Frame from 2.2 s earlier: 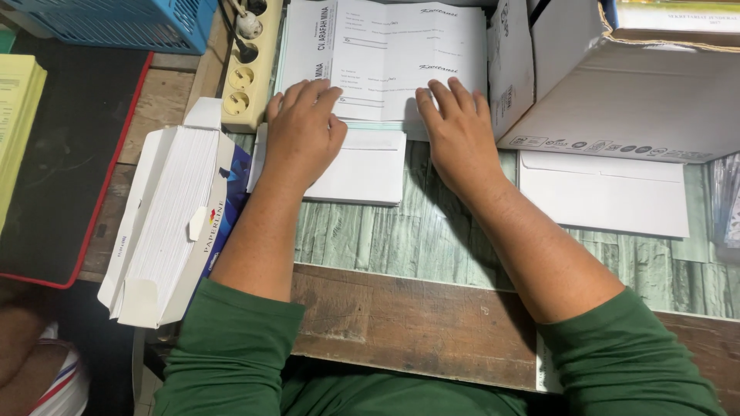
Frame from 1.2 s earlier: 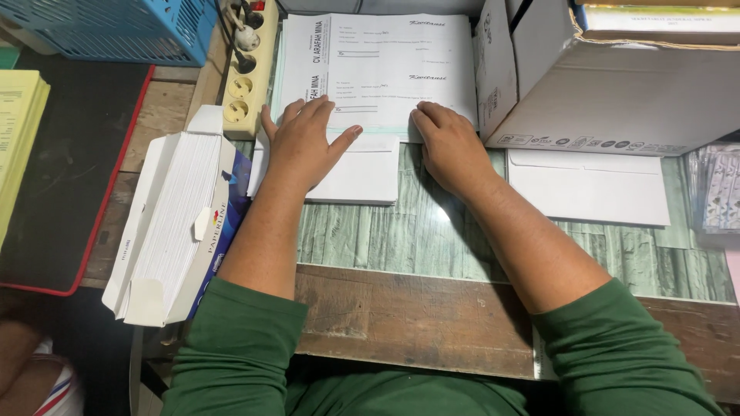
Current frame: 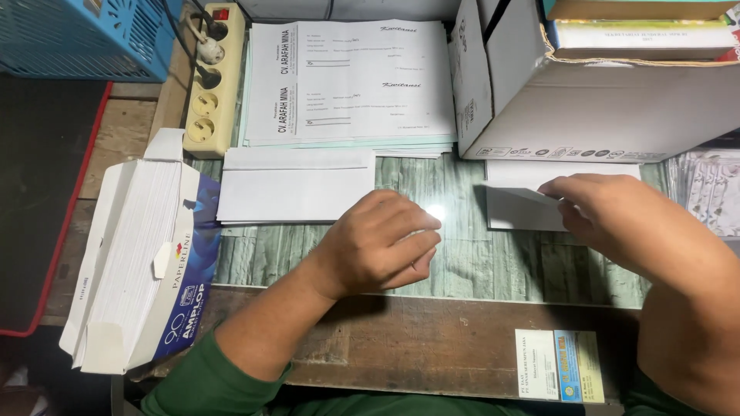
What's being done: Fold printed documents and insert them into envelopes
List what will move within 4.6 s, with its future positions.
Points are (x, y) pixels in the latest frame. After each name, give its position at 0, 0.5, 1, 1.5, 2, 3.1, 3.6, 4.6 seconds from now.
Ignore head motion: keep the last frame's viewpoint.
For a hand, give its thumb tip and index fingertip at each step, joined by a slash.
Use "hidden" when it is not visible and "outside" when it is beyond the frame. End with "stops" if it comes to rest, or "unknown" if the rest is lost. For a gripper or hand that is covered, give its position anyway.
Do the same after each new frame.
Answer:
white envelope: (543, 196) (437, 229) (428, 204) (446, 181) (445, 179) (421, 180) (433, 209) (314, 196)
printed form sheet: hidden hidden hidden hidden (411, 159) (448, 205) (510, 226) (496, 188)
left hand: (430, 241)/(432, 237) (426, 212)/(427, 182) (382, 192)/(402, 167) (404, 197)/(403, 160) (419, 203)/(393, 185) (420, 215)/(418, 197) (438, 272)/(406, 152) (302, 237)/(319, 186)
right hand: (571, 218)/(544, 198) (481, 280)/(479, 281) (466, 218)/(470, 164) (477, 201)/(478, 168) (471, 200)/(480, 168) (458, 218)/(447, 193) (533, 226)/(464, 177) (518, 182)/(481, 145)

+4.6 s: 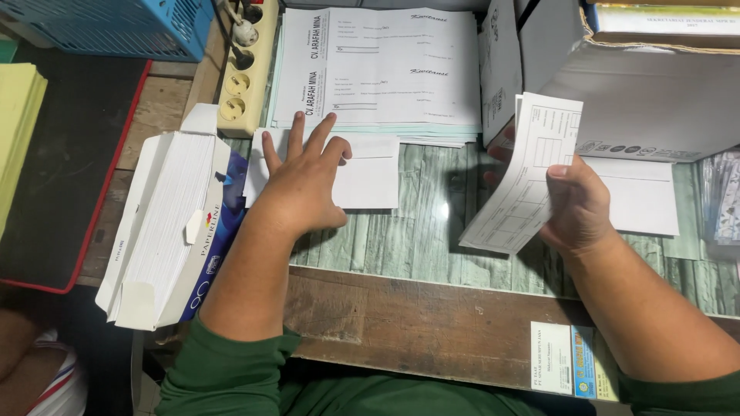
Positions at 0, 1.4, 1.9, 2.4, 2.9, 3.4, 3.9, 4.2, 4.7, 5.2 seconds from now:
white envelope: (347, 171) (324, 170) stops
printed form sheet: (526, 176) (487, 195) (479, 156) (478, 161) (460, 145) (447, 236) (432, 306) (432, 304) (442, 309) (444, 306)
left hand: (328, 217)/(347, 167) (452, 209)/(438, 187) (390, 130)/(386, 133) (374, 124)/(367, 137) (359, 115)/(354, 124) (346, 218)/(329, 144) (364, 283)/(356, 248) (441, 344)/(443, 277) (446, 350)/(439, 276) (430, 343)/(400, 254)
right hand: (550, 169)/(513, 132) (475, 211)/(476, 184) (521, 182)/(515, 157) (576, 211)/(496, 152) (525, 177)/(511, 155) (554, 257)/(587, 176) (536, 281)/(608, 209) (438, 344)/(443, 277) (439, 356)/(440, 281) (450, 344)/(467, 267)

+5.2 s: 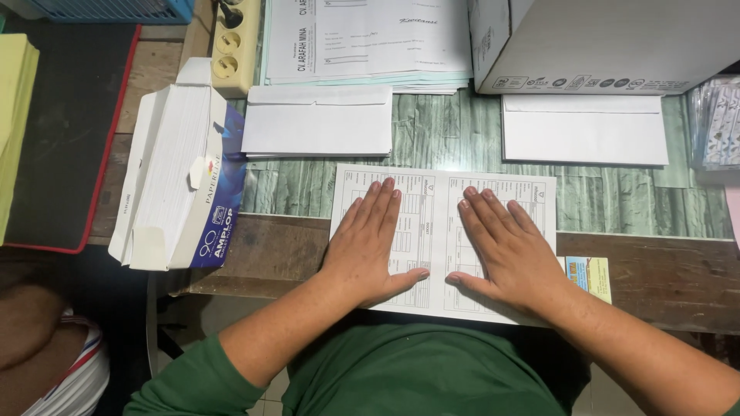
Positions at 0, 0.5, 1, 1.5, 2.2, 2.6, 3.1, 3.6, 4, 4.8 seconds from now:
printed form sheet: (441, 244) (441, 246) (442, 243) (442, 245) (440, 240) (440, 241) (464, 238) (441, 239) (428, 224) (363, 15)
left hand: (428, 275)/(395, 197) (445, 278)/(402, 192) (430, 292)/(404, 210) (407, 263)/(402, 208) (394, 254)/(374, 194) (395, 268)/(381, 205) (396, 316)/(407, 270) (352, 290)/(360, 276) (336, 244)/(329, 219) (299, 41)/outside
right hand: (448, 280)/(461, 208) (478, 263)/(498, 193) (465, 286)/(482, 215) (482, 258)/(496, 203) (486, 258)/(520, 195) (463, 280)/(474, 214) (522, 301)/(541, 228) (564, 302)/(539, 284) (549, 275)/(528, 232) unknown

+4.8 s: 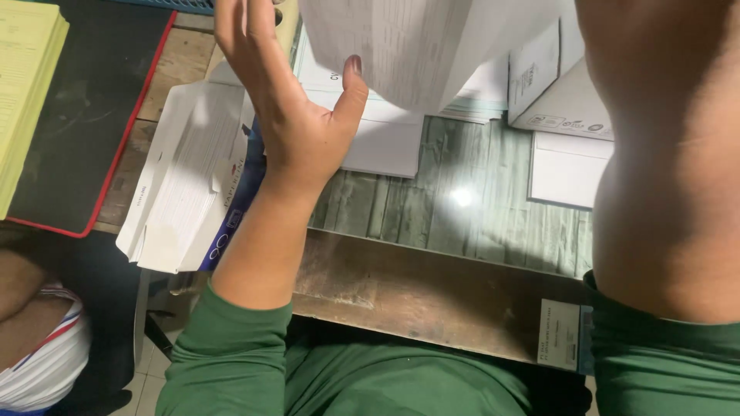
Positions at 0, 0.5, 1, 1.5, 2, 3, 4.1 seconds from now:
printed form sheet: (422, 46) (448, 44) (404, 42) stops
white envelope: (569, 170) (569, 170) (569, 170) (569, 170) (569, 170) (597, 161) (460, 155)
left hand: (350, 62)/outside (333, 80)/(333, 63) (347, 98)/(324, 62) (373, 100)/(327, 61) (384, 111)/(351, 68) (443, 163)/(439, 98) (423, 181)/(438, 153)

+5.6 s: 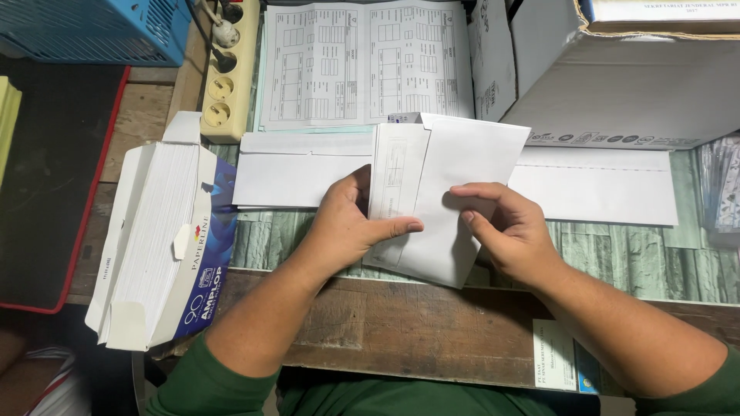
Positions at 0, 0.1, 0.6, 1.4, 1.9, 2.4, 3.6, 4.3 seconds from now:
white envelope: (457, 199) (464, 198) (471, 183) (449, 251) (363, 193) (304, 174) stops
folded printed form: (397, 185) (392, 195) (396, 225) (394, 252) (473, 378) (472, 310) (467, 299) (463, 227)
left hand: (425, 225)/(401, 192) (414, 215)/(394, 195) (383, 196)/(401, 203) (392, 263)/(387, 253) (429, 368)/(447, 368) (438, 336)/(441, 326) (443, 327)/(422, 316) (440, 260)/(447, 246)
right hand: (467, 210)/(456, 185) (473, 207)/(464, 183) (480, 206)/(462, 176) (462, 201)/(453, 170) (432, 147)/(433, 134) (365, 156)/(362, 141) (349, 217)/(348, 132) (407, 135)/(414, 109)

